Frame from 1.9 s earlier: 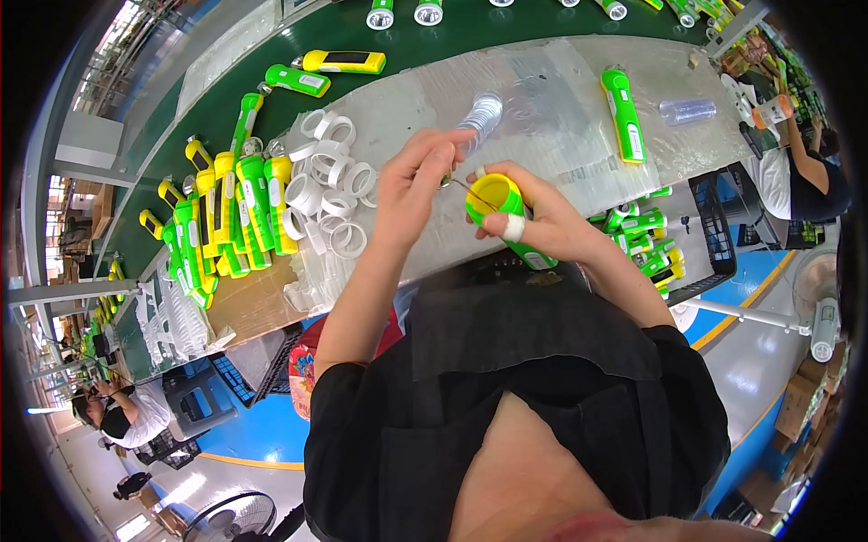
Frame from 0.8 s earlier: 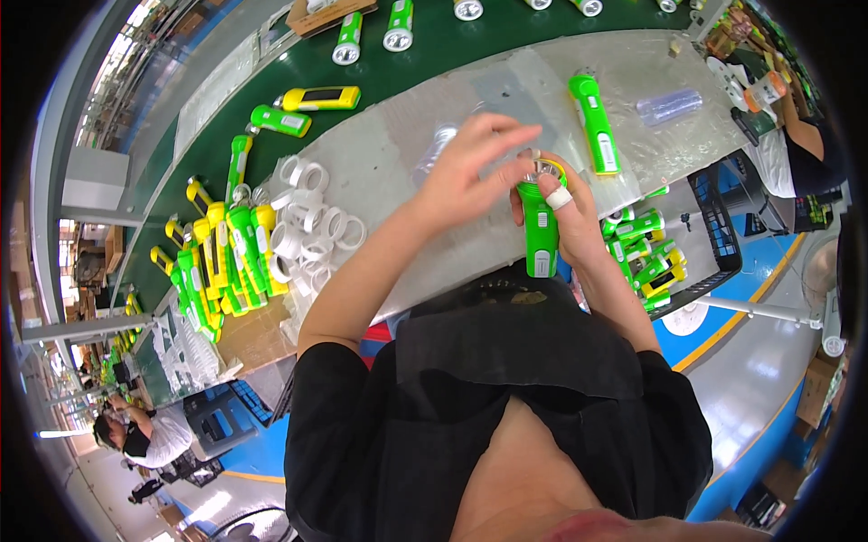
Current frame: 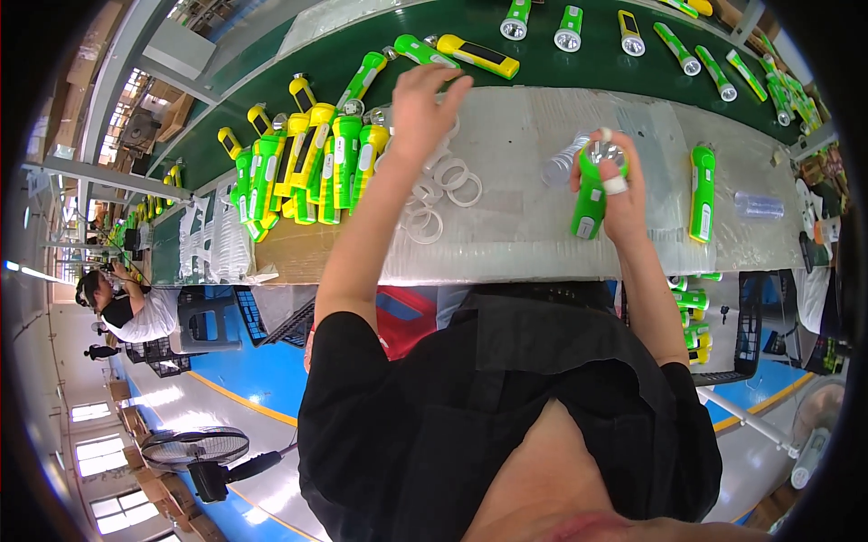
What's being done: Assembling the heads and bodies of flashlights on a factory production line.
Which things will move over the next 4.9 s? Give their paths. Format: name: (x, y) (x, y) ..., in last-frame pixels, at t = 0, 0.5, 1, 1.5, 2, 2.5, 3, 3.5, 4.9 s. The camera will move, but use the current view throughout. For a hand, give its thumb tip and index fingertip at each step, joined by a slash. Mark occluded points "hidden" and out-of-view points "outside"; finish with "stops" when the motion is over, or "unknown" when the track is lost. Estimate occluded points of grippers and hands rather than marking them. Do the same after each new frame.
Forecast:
green and yellow flashlight: (593, 190) (600, 185) (611, 205) (615, 209) (617, 205) (614, 205) (620, 206) (621, 206) (618, 192)
white plastic ring: hidden (533, 140) (581, 167) (588, 170) (598, 170) (594, 168) (600, 172) (599, 168) hidden
left hand: (474, 92)/(463, 78) (532, 151)/(525, 144) (581, 169)/(579, 137) (562, 143)/(582, 134) (583, 158)/(594, 142) (571, 147)/(591, 144) (578, 153)/(595, 158) (579, 154)/(592, 148) (415, 5)/outside
right hand: (607, 157)/(595, 135) (614, 150)/(605, 127) (647, 180)/(620, 147) (658, 192)/(628, 153) (666, 189)/(634, 150) (665, 185)/(633, 148) (667, 184)/(636, 148) (667, 186)/(634, 149) (638, 175)/(622, 143)

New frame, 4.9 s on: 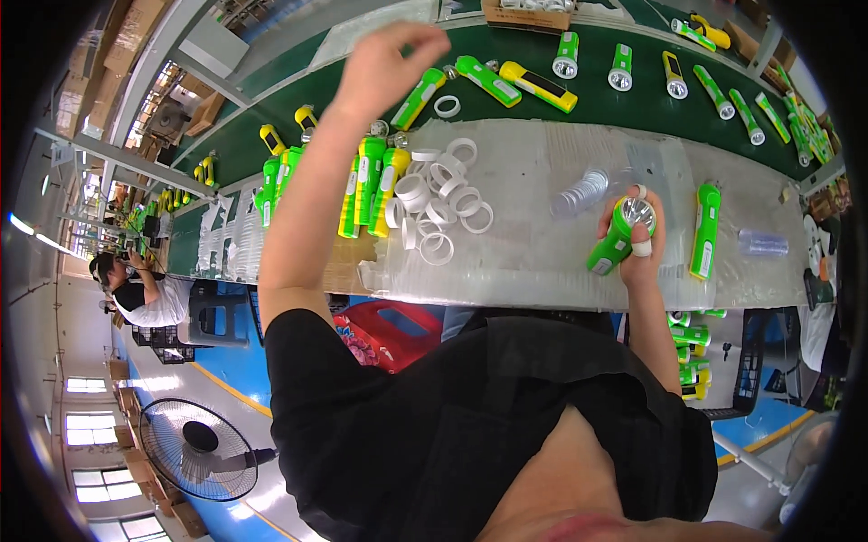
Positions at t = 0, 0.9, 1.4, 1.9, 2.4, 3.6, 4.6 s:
green and yellow flashlight: (618, 237) (615, 234) (620, 251) (618, 263) (619, 262) (611, 266) (519, 112)
white plastic ring: (446, 106) (590, 179) (604, 199) (638, 217) (642, 228) (637, 220) (489, 85)
left hand: (436, 47)/(430, 34) (581, 203)/(583, 179) (596, 236)/(608, 209) (639, 253)/(635, 216) (643, 261)/(639, 223) (645, 247)/(636, 213) (512, 92)/(505, 76)
right hand: (638, 223)/(627, 189) (610, 214)/(603, 184) (621, 210)/(622, 169) (650, 237)/(643, 193) (659, 248)/(647, 211) (641, 212)/(663, 188) (577, 128)/(585, 113)

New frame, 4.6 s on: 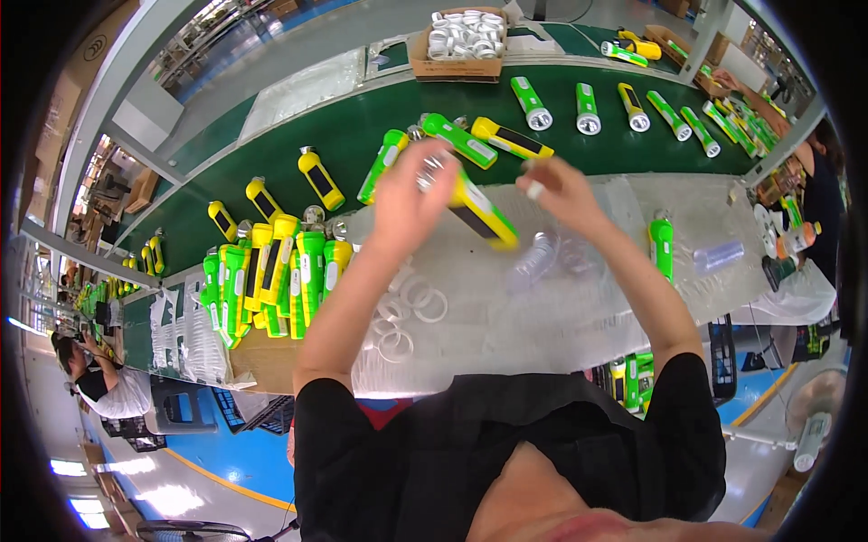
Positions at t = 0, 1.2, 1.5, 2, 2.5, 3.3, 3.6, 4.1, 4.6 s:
green and yellow flashlight: (468, 203) (406, 132) stops
green and yellow flashlight: (511, 140) (533, 364) (535, 377) (552, 357) (532, 378) (537, 307) (537, 316) (549, 319) (558, 320)
white plastic ring: (431, 171) (399, 151) stops
white plastic ring: hidden hidden hidden hidden hidden (438, 267) (531, 281) (555, 286) (580, 288)
left hand: (453, 165)/(444, 147) (526, 297)/(540, 290) (533, 324)/(556, 311) (515, 290)/(504, 255) (523, 342)/(538, 320) (429, 282)/(440, 264) (531, 308)/(532, 281) (546, 316)/(552, 281) (576, 311)/(571, 278)
right hand: (521, 187)/(527, 167) (516, 320)/(499, 299) (529, 330)/(510, 311) (551, 319)/(533, 301) (525, 337)/(507, 322) (534, 277)/(525, 249) (530, 284)/(520, 251) (561, 294)/(567, 256) (583, 306)/(582, 269)

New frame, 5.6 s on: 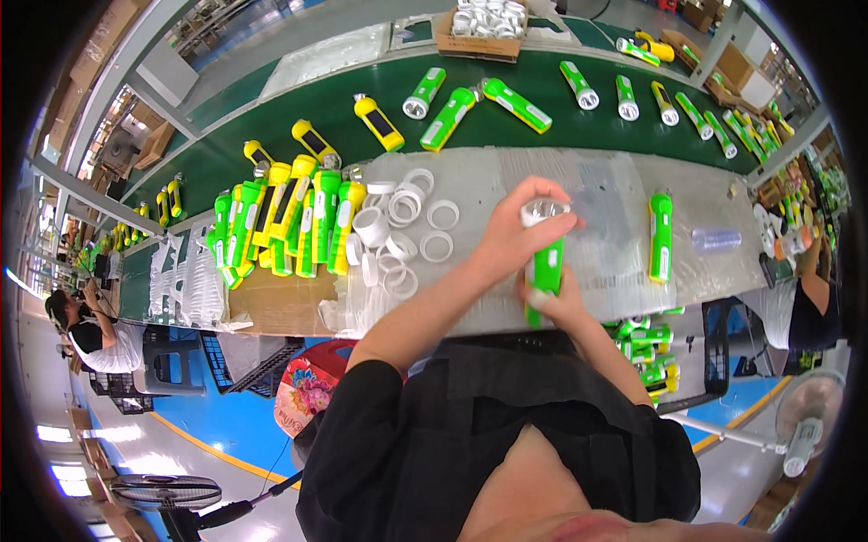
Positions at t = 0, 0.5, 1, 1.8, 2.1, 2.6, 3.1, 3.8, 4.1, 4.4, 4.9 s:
green and yellow flashlight: (545, 260) (411, 82) (420, 89) stops
green and yellow flashlight: (517, 104) (512, 90) (533, 93) (535, 323) (561, 306) (567, 302) (567, 303) (544, 316) (561, 260) stops
green and yellow flashlight: (449, 118) (449, 118) (465, 103) (504, 140) stops
white plastic ring: (545, 213) (381, 74) (419, 99) stops
white plastic ring: (435, 247) (435, 247) (435, 247) (435, 247) (435, 247) (435, 247) (435, 247) (435, 247) (446, 233) (458, 218) (539, 195)
left hand: (574, 235)/(566, 209) (400, 70)/(387, 65) (473, 85)/(472, 99) (533, 272)/(547, 260) (528, 227)/(522, 202) (522, 241)/(517, 209) (519, 237)/(514, 207) (532, 278)/(553, 260) (472, 247)/(464, 204) (458, 243)/(459, 208) (538, 221)/(524, 199)
right hand: (534, 298)/(531, 282) (506, 106)/(518, 88) (524, 113)/(536, 83) (522, 271)/(505, 259) (567, 254)/(549, 242) (567, 255)/(548, 244) (567, 256)/(547, 245) (539, 273)/(523, 260) (569, 235)/(547, 205) (546, 238)/(538, 211) (550, 239)/(540, 212)

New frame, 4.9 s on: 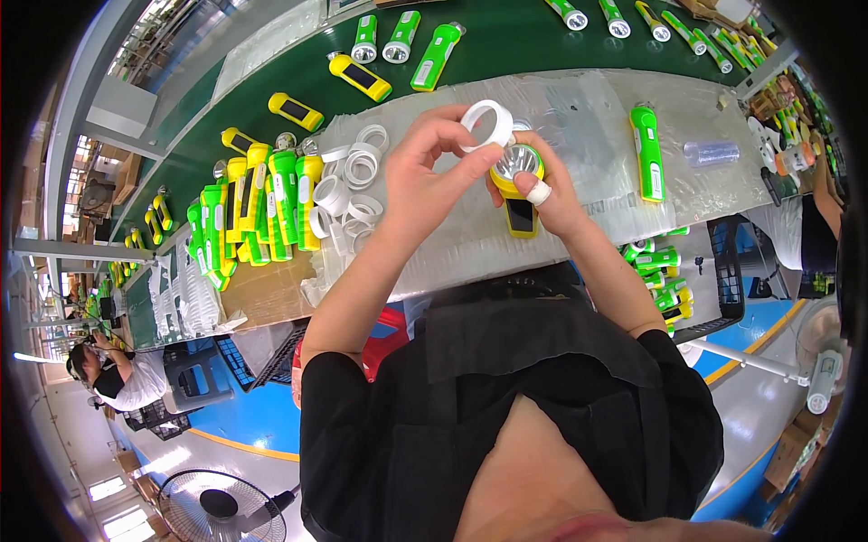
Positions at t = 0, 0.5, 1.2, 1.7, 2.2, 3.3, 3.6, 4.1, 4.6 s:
green and yellow flashlight: (519, 194) (522, 196) (527, 203) (546, 206) (539, 210) (497, 245) (390, 98) (331, 35) (342, 60)
green and yellow flashlight: (435, 57) (435, 57) (435, 57) (435, 57) (435, 57) (435, 57) (435, 57) (459, 13) (458, 126)
white plastic ring: (486, 126) (500, 151) (518, 155) (559, 161) (554, 159) (489, 198) (326, 76) (336, 72) (346, 68)
left hand: (494, 155)/(473, 134) (509, 186)/(503, 153) (517, 195)/(512, 153) (558, 191)/(548, 155) (564, 186)/(543, 157) (528, 208)/(532, 179) (357, 72)/(354, 66) (364, 42)/(352, 39) (464, 78)/(491, 85)
right hand: (513, 172)/(499, 145) (515, 170)/(504, 134) (528, 173)/(528, 112) (575, 178)/(556, 141) (573, 162)/(593, 138) (514, 288)/(498, 263) (470, 74)/(487, 77) (476, 12)/(479, 16) (483, 164)/(481, 132)

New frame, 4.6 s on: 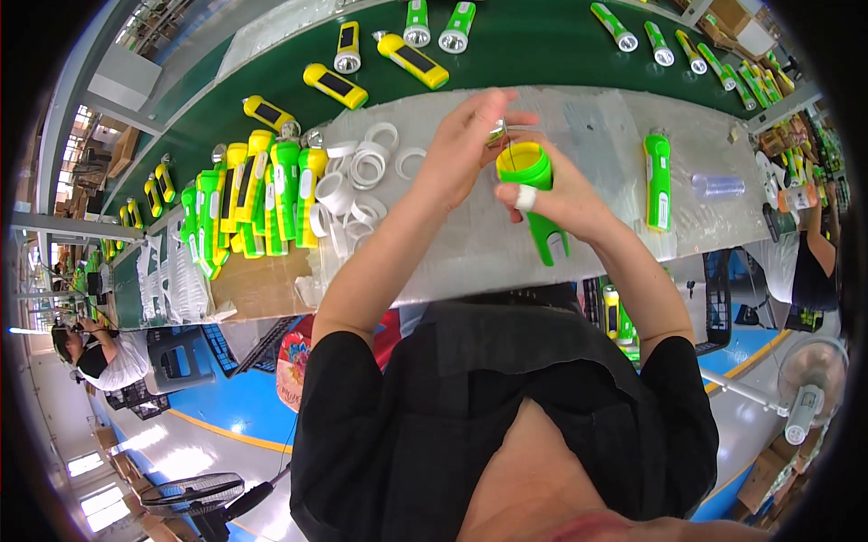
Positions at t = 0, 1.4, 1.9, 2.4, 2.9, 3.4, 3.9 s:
green and yellow flashlight: (537, 201) (535, 275) (514, 274) (532, 212) (538, 217) (544, 227) (551, 230)
white plastic ring: (411, 164) (411, 164) (411, 164) (418, 166) (514, 160) (530, 171) (558, 185)
left hand: (488, 89)/(512, 97) (506, 213)/(524, 186) (504, 215)/(534, 202) (440, 159)/(443, 124) (508, 187)/(503, 159) (521, 210)/(530, 172) (565, 221)/(556, 177)
right hand: (500, 183)/(498, 147) (531, 222)/(509, 208) (505, 230)/(486, 217) (531, 175)/(518, 152) (521, 183)/(515, 155) (544, 188)/(547, 133) (579, 202)/(554, 158)

